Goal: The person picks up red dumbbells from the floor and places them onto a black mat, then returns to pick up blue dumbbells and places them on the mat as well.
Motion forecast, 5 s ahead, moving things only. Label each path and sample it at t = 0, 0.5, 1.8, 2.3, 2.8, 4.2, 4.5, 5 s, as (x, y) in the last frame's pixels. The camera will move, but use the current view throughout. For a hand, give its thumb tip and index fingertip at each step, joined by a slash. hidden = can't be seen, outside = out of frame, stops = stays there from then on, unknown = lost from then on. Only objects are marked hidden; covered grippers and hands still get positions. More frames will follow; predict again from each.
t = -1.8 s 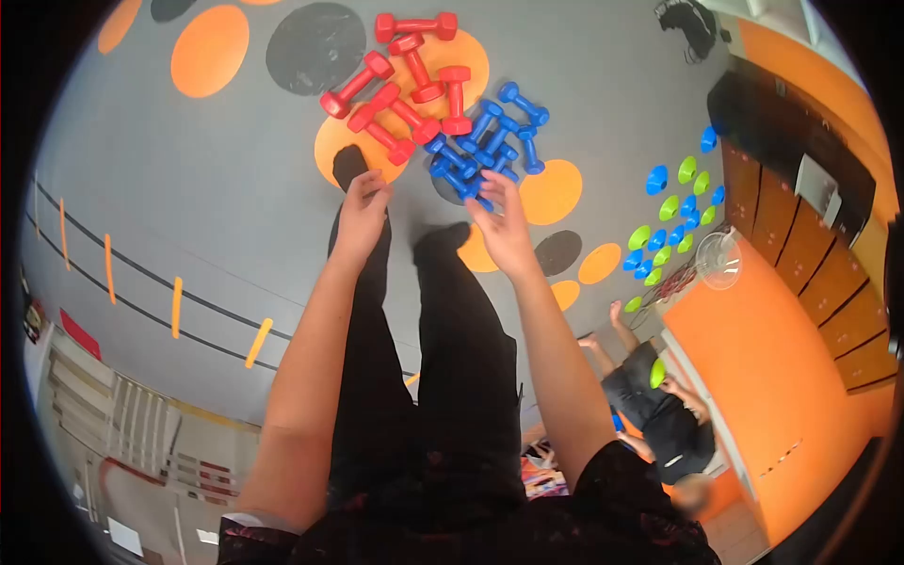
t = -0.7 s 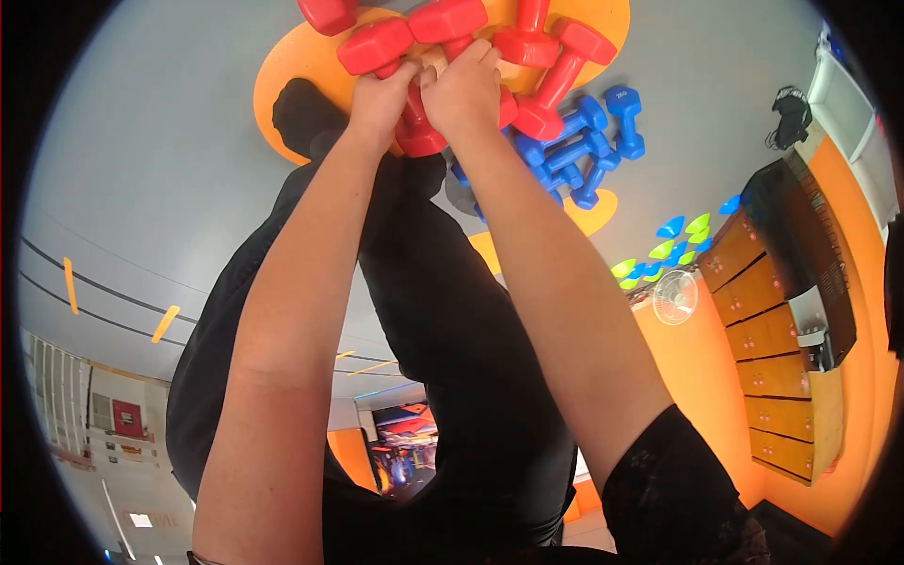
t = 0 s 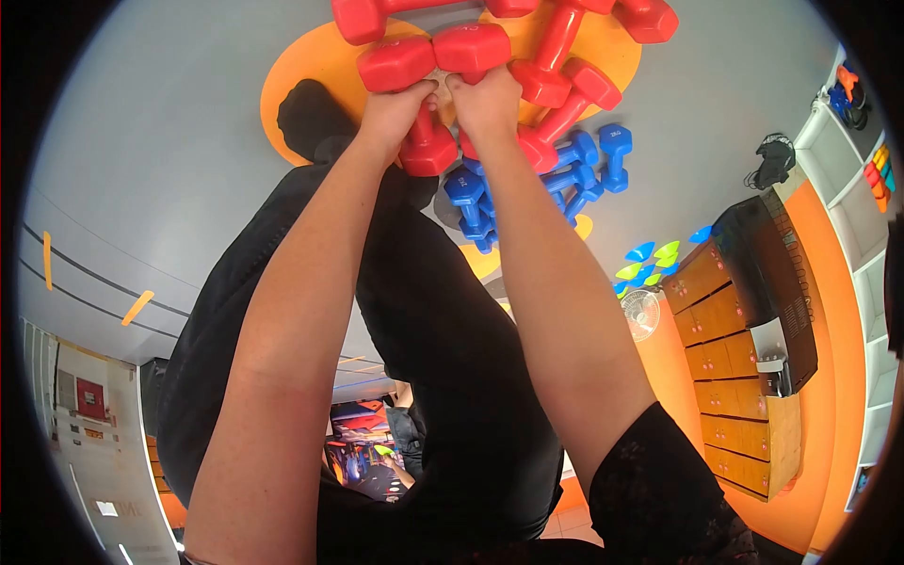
red dumbbell: (412, 106) (393, 119) outside outside outside (259, 518) (245, 499) (232, 447)
red dumbbell: (483, 95) (471, 98) outside outside outside (245, 523) (233, 503) (222, 443)
left hand: (432, 82)/(430, 76) (413, 98)/(409, 93) outside outside outside (256, 530)/(257, 530) (241, 509)/(241, 508) (225, 452)/(225, 452)
right hand: (450, 74)/(476, 58) (435, 76)/(450, 61) outside outside outside (255, 535)/(253, 535) (239, 514)/(239, 514) (224, 451)/(223, 451)

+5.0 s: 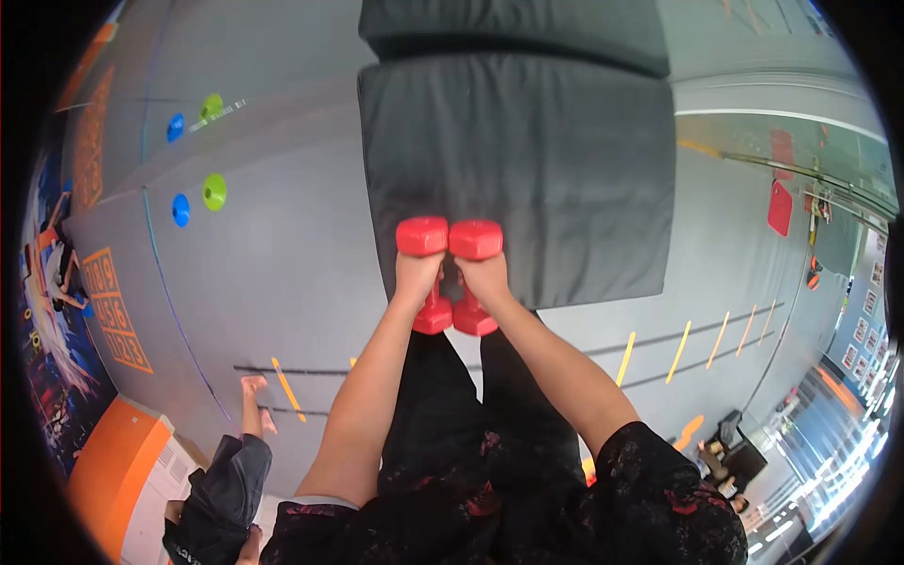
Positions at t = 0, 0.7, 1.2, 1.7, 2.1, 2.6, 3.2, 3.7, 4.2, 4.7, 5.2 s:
red dumbbell: (476, 277) (468, 262) (469, 262) (469, 261) (472, 260) (467, 263) (466, 262) (469, 260) (467, 261) (472, 259) (478, 261)
left hand: (444, 248)/(443, 246) (438, 258)/(437, 257) (439, 247)/(438, 248) (438, 247)/(438, 249) (438, 249)/(436, 249) (439, 249)/(436, 249) (439, 249)/(436, 249) (439, 247)/(436, 251) (438, 250)/(437, 253) (442, 265)/(414, 247) (474, 282)/(454, 252)
right hand: (456, 255)/(458, 254) (450, 244)/(453, 239) (452, 245)/(453, 243) (451, 241)/(454, 246) (456, 244)/(457, 244) (452, 245)/(454, 247) (449, 241)/(451, 246) (456, 264)/(472, 260) (452, 262)/(470, 259) (459, 271)/(483, 259) (497, 284)/(517, 264)

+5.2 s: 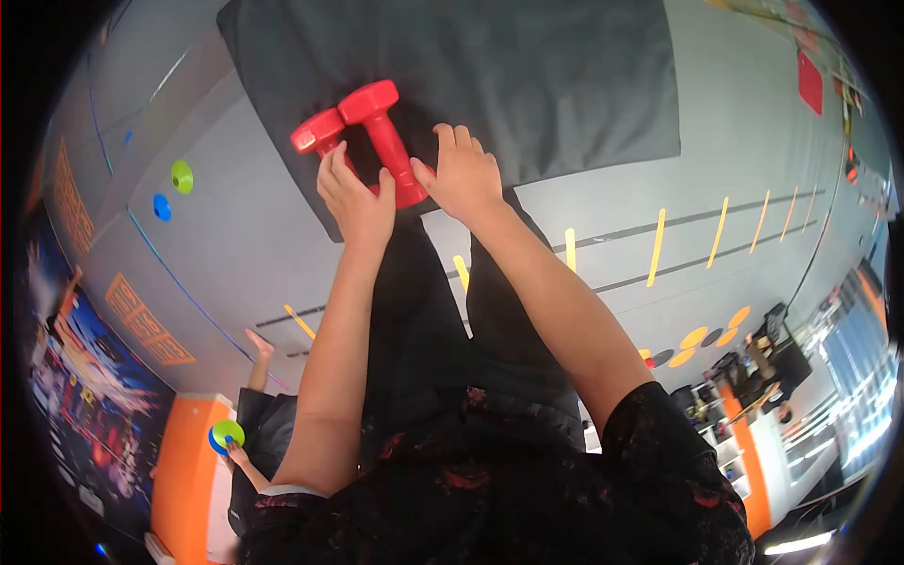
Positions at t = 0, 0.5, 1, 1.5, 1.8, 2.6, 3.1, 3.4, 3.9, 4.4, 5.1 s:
left hand: (385, 171)/(340, 142) (388, 192)/(348, 135) (620, 471)/(667, 461) (594, 527)/(614, 527) (581, 529)/(596, 529) (615, 503)/(623, 503) (624, 498)/(630, 496) (623, 504)/(628, 501) (638, 496)/(643, 492) (665, 483)/(668, 481) (673, 464)/(675, 461)
right hand: (417, 164)/(442, 132) (522, 254)/(599, 226) (610, 496)/(637, 481) (576, 535)/(586, 532) (553, 532)/(559, 528) (590, 511)/(589, 510) (601, 507)/(601, 501) (605, 514)/(606, 509) (620, 503)/(621, 498) (646, 494)/(646, 488) (660, 472)/(659, 466)

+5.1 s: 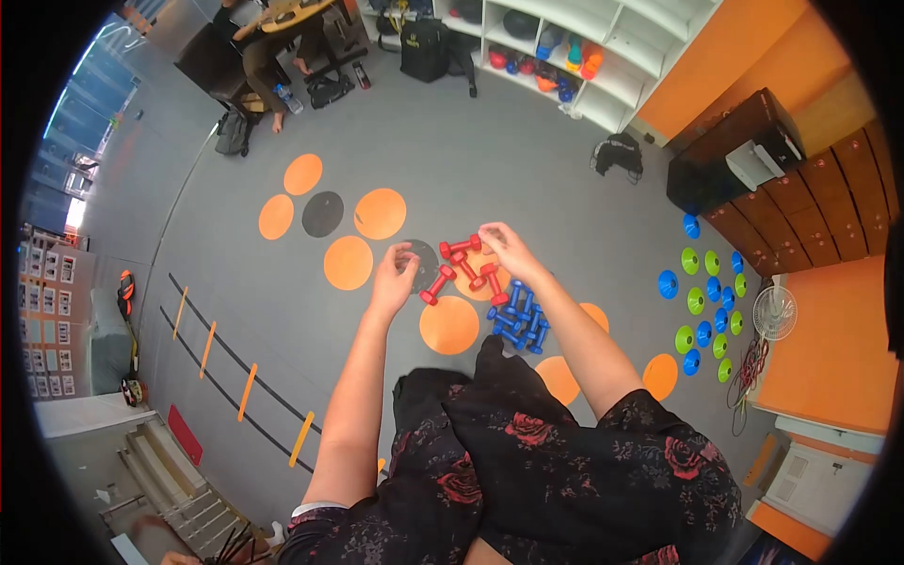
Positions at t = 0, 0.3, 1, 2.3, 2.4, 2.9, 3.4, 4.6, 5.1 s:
red dumbbell: (438, 284) (438, 284) (438, 284) (439, 288) (439, 289) (440, 253) (455, 303) outside outside
red dumbbell: (468, 268) (468, 268) (468, 268) (467, 273) (467, 277) (490, 282) (495, 386) outside outside
left hand: (417, 260)/(408, 246) (406, 227)/(402, 219) (434, 263)/(426, 259) (451, 281)/(444, 287) (448, 286)/(444, 292) (452, 245)/(448, 249) (481, 309)/(485, 307) outside outside
right hand: (481, 232)/(479, 230) (465, 214)/(468, 217) (455, 263)/(469, 253) (459, 271)/(465, 270) (455, 278)/(460, 277) (479, 273)/(483, 270) (505, 360)/(509, 361) outside outside

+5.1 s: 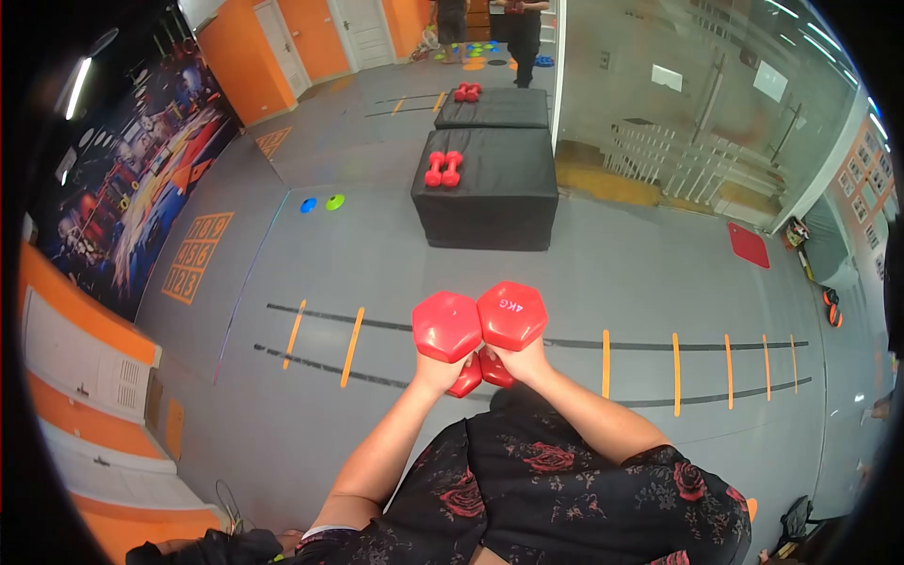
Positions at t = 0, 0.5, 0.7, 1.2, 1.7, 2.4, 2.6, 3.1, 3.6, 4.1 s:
red dumbbell: (452, 345) (449, 180) (448, 158) (457, 134) (468, 160) (470, 172) stops
red dumbbell: (507, 333) (483, 174) (477, 149) (477, 130) (485, 156) (485, 165) stops
left hand: (473, 336)/(468, 343) (462, 174)/(461, 172) (460, 154)/(458, 154) (466, 131)/(465, 129) (476, 155)/(475, 154) (476, 166)/(475, 167) stops
right hand: (484, 336)/(486, 328) (472, 178)/(473, 176) (468, 156)/(469, 154) (473, 135)/(475, 133) (480, 159)/(480, 159) (480, 169)/(481, 170) (481, 169)/(481, 170) (481, 166)/(484, 171) stops

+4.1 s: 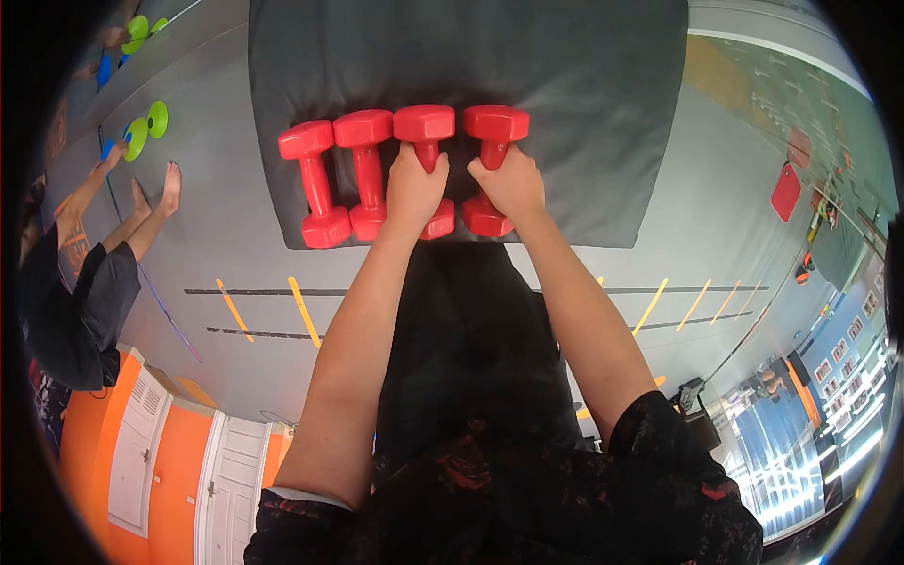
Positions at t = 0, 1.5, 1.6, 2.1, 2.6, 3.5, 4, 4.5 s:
red dumbbell: (428, 169) (428, 170) (427, 170) (428, 170) (427, 170) (451, 198) stops
red dumbbell: (492, 169) (483, 170) (483, 170) (485, 169) (482, 170) (490, 191) (490, 191) hidden
left hand: (444, 155)/(422, 135) (446, 155)/(423, 133) (445, 155)/(421, 134) (446, 152)/(422, 135) (449, 154)/(424, 139) (485, 226)/(480, 167) (645, 498)/(672, 483) (569, 549)/(585, 546)
right hand: (476, 161)/(495, 151) (464, 170)/(497, 158) (467, 170)/(495, 157) (469, 168)/(494, 158) (465, 171)/(497, 165) (548, 275)/(604, 238) (626, 502)/(654, 492) (548, 556)/(561, 553)

